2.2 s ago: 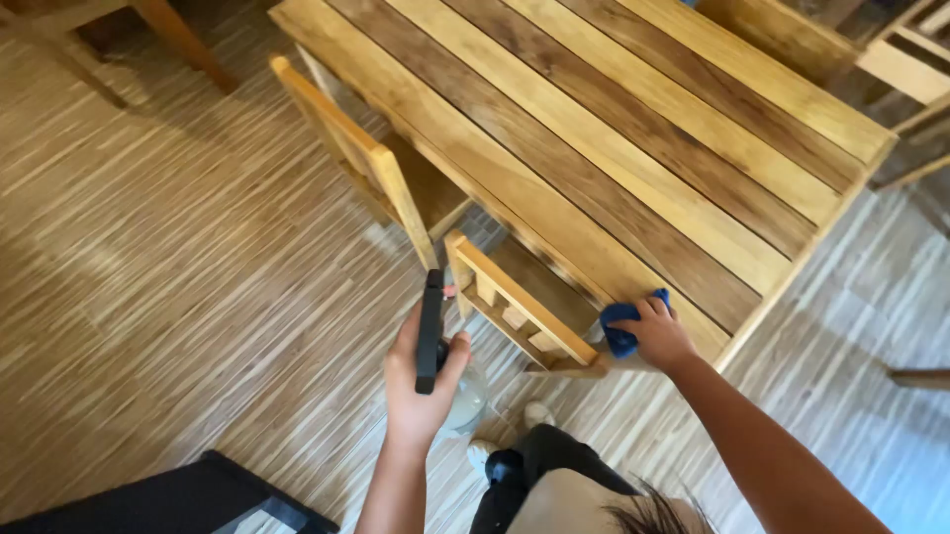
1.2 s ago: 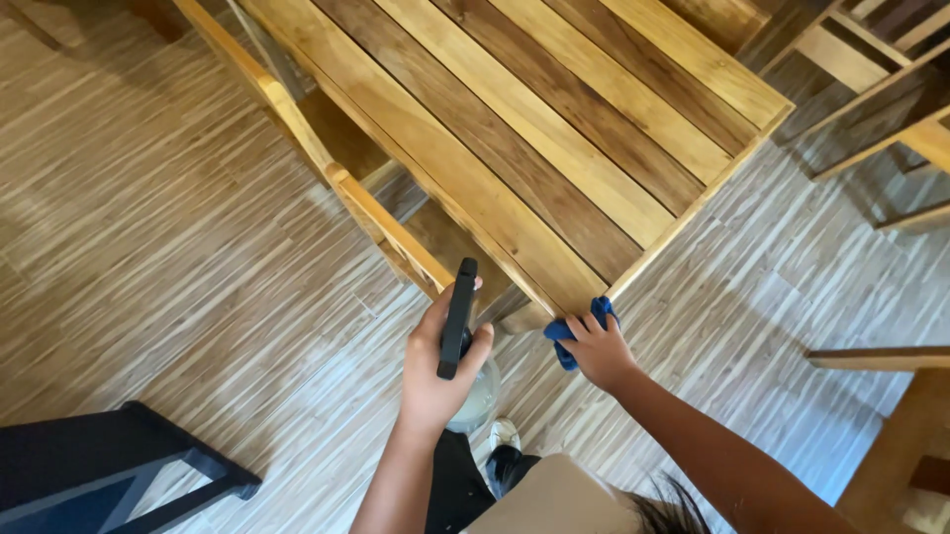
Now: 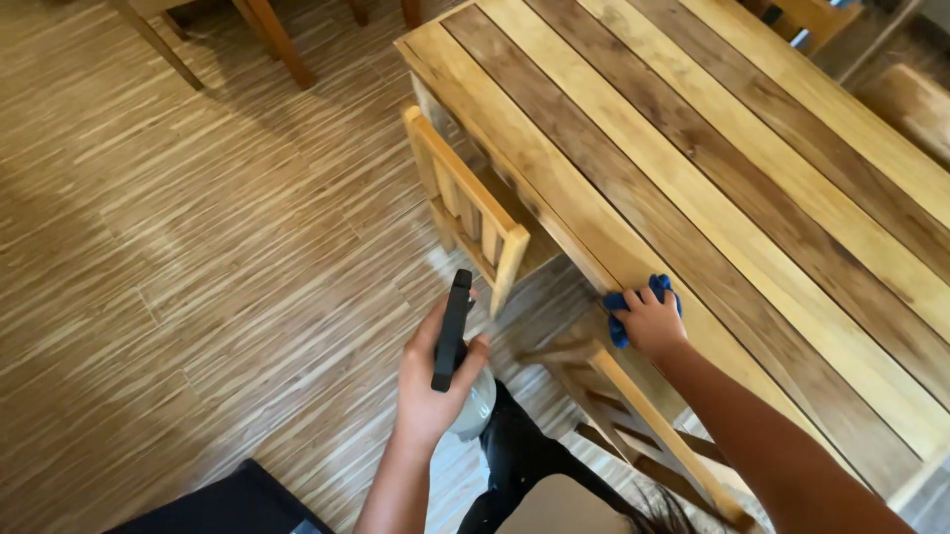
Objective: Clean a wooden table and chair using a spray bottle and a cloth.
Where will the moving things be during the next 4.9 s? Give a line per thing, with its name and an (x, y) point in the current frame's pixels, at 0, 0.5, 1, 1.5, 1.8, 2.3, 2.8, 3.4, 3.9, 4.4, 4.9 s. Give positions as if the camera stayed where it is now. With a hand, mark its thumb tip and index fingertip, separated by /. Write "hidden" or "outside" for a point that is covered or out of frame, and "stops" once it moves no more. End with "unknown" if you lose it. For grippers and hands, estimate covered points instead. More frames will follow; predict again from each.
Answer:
spray bottle with black trigger head: (460, 368) (377, 284) (320, 183) (344, 131) (368, 139) (466, 159) (470, 207) (416, 207) (441, 215) (453, 205) (454, 205)
blue cloth: (638, 307) (516, 229) (448, 169) (432, 152) (437, 141) (557, 197) (667, 320) (625, 260) (627, 263) (630, 270) (633, 287)
left hand: (481, 342)/(465, 292) (393, 262)/(368, 228) (337, 164)/(323, 133) (363, 120)/(354, 91) (387, 129)/(385, 104) (488, 158)/(497, 128) (488, 232)/(519, 218) (442, 226)/(463, 206) (469, 237)/(490, 222) (480, 223)/(499, 204) (485, 221)/(492, 210)
right hand: (631, 333)/(614, 316) (510, 245)/(499, 237) (441, 186)/(435, 180) (419, 166)/(420, 161) (425, 157)/(424, 151) (554, 219)/(558, 190) (656, 324)/(684, 324) (613, 270)/(635, 259) (614, 269)/(639, 262) (615, 275)/(641, 269) (617, 290)/(643, 287)

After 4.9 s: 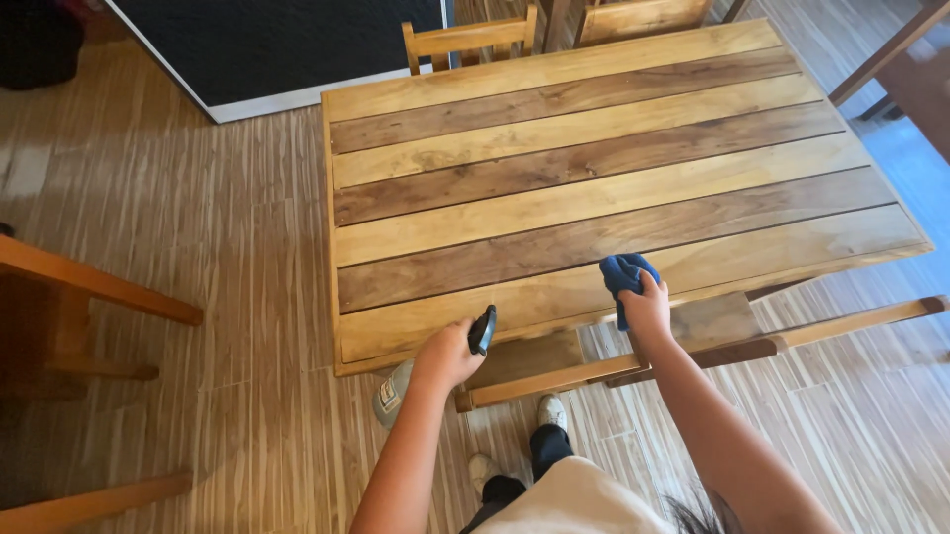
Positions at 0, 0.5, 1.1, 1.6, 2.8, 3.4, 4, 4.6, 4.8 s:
spray bottle with black trigger head: (438, 360) (452, 350) (468, 336) (470, 325) (457, 343) (455, 350) (468, 348) (488, 337) (477, 325)
blue cloth: (628, 279) (630, 284) (618, 287) (618, 287) (546, 304) (679, 277) (517, 326) (639, 258) (502, 296)
left hand: (481, 347)/(472, 331) (492, 325)/(481, 309) (505, 307)/(491, 301) (501, 297)/(484, 282) (467, 325)/(443, 299) (463, 337)/(441, 306) (471, 330)/(448, 303) (491, 320)/(473, 296) (483, 311)/(463, 280)
right hand: (621, 293)/(633, 272) (624, 299)/(641, 274) (612, 303)/(632, 279) (612, 302)/(625, 278) (545, 330)/(554, 298) (674, 293)/(682, 268) (540, 351)/(519, 316) (637, 281)/(646, 258) (520, 318)/(507, 288)

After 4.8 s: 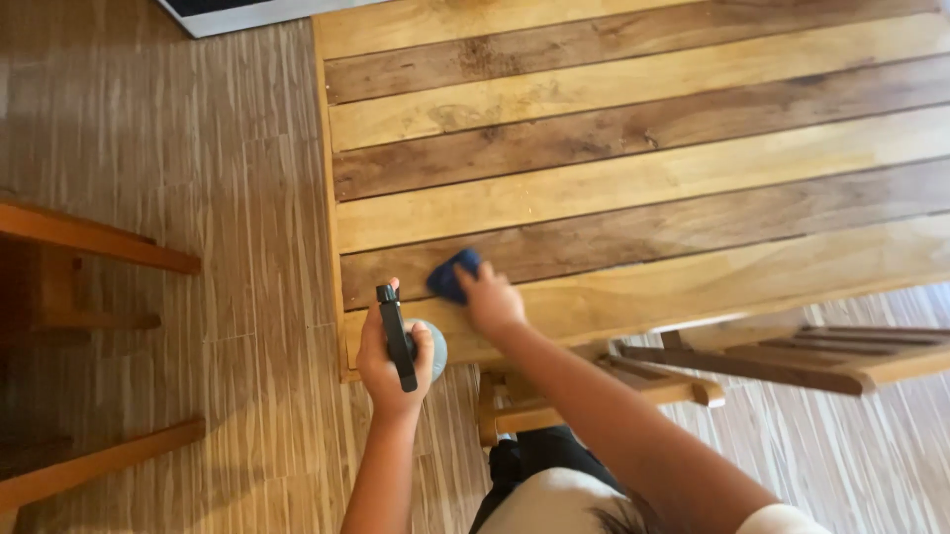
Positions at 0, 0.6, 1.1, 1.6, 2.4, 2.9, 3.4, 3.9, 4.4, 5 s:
spray bottle with black trigger head: (408, 344) (383, 294) (335, 280) (410, 265) (377, 239) (415, 234) (423, 228) (426, 221) (427, 219) (336, 237)
blue cloth: (454, 276) (642, 226) (399, 266) (668, 223) (636, 191) (458, 178) (664, 165) (510, 156) (535, 110) (529, 133)
left hand: (417, 324)/(387, 287) (394, 279)/(366, 236) (349, 261)/(318, 226) (424, 252)/(403, 210) (389, 223)/(366, 185) (427, 222)/(405, 185) (439, 215)/(434, 213) (441, 210)/(426, 181) (445, 208)/(417, 169) (354, 220)/(314, 187)
right hand: (475, 301)/(460, 265) (629, 249)/(651, 220) (422, 291)/(402, 254) (645, 244)/(678, 219) (625, 201)/(644, 177) (448, 206)/(457, 168) (643, 173)/(667, 151) (506, 190)/(513, 145) (522, 133)/(538, 100) (520, 148)/(538, 119)

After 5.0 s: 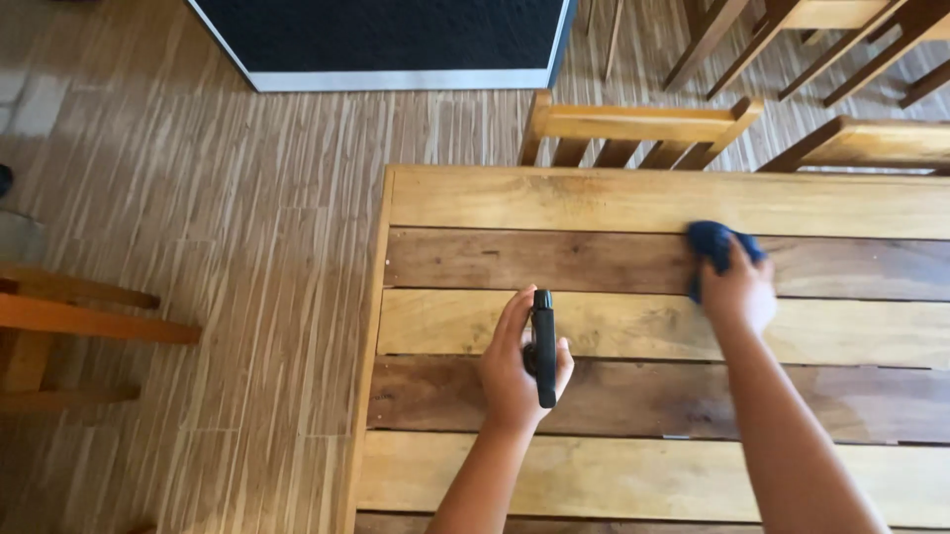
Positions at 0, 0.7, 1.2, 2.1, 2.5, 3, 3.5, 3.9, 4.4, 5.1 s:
spray bottle with black trigger head: (540, 355) (522, 321) (505, 237) (503, 228) (503, 242) (520, 286) (424, 444) (351, 520) outside outside
blue cloth: (720, 249) (554, 256) (637, 195) (640, 169) (574, 200) (685, 276) (546, 366) (580, 385) (629, 472) outside
left hand: (560, 338)/(531, 297) (539, 307)/(504, 266) (524, 225)/(490, 188) (524, 216)/(487, 179) (520, 227)/(487, 191) (538, 269)/(503, 234) (441, 413)/(422, 372) (377, 490)/(365, 437) outside outside
right hand: (705, 263)/(733, 237) (550, 285)/(554, 240) (627, 221)/(641, 198) (608, 183)/(627, 171) (570, 230)/(579, 191) (661, 305)/(688, 269) (555, 409)/(539, 356) (581, 424)/(582, 371) (615, 510)/(635, 456) outside

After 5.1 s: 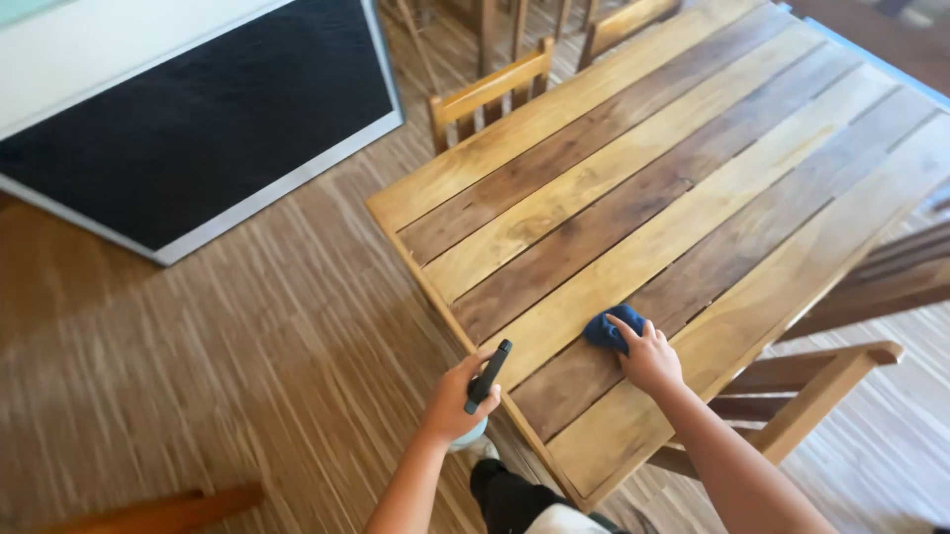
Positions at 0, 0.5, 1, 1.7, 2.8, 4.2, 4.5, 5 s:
spray bottle with black trigger head: (477, 398) (438, 412) (387, 432) (412, 482) (373, 410) (320, 302) (313, 288) (348, 296)
blue cloth: (613, 328) (592, 404) (569, 482) outside (479, 509) (427, 361) (421, 338) (448, 398)
left hand: (499, 387)/(496, 353) (461, 409)/(474, 376) (410, 446)/(438, 422) (443, 500)/(467, 481) (406, 414)/(420, 395) (351, 294)/(357, 279) (341, 275)/(346, 264) (374, 294)/(390, 282)
right hand: (619, 356)/(608, 313) (591, 435)/(592, 391) (551, 486)/(586, 478) outside (473, 503)/(498, 501) (419, 356)/(441, 354) (413, 333)/(434, 330) (436, 393)/(462, 403)

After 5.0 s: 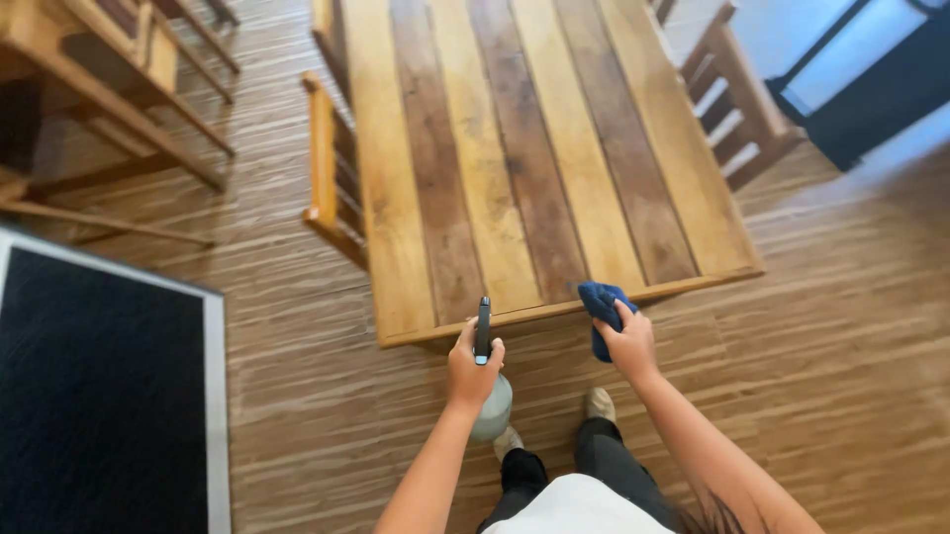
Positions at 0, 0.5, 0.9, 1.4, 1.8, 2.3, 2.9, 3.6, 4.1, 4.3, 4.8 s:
spray bottle with black trigger head: (487, 368) (542, 335) (534, 308) (550, 286) (552, 298) (496, 323) (477, 274) (452, 314) (449, 286) (452, 293) (421, 296)
blue cloth: (606, 311) (650, 305) (605, 228) (621, 290) (630, 339) (560, 222) (566, 294) (536, 196) (523, 322) (506, 270) (529, 222)
left hand: (498, 339)/(487, 318) (558, 315)/(556, 289) (547, 292)/(542, 263) (561, 272)/(560, 240) (567, 284)/(567, 251) (509, 307)/(500, 271) (493, 257)/(484, 223) (467, 297)/(453, 263) (462, 269)/(450, 233) (466, 278)/(454, 239) (440, 280)/(426, 245)
right hand: (597, 321)/(616, 300) (660, 320)/(642, 298) (616, 237)/(596, 225) (634, 302)/(611, 290) (642, 353)/(617, 337) (574, 231)/(553, 217) (584, 307)/(554, 291) (554, 212)/(529, 192) (538, 337)/(508, 317) (520, 285)/(497, 265) (543, 233)/(518, 219)

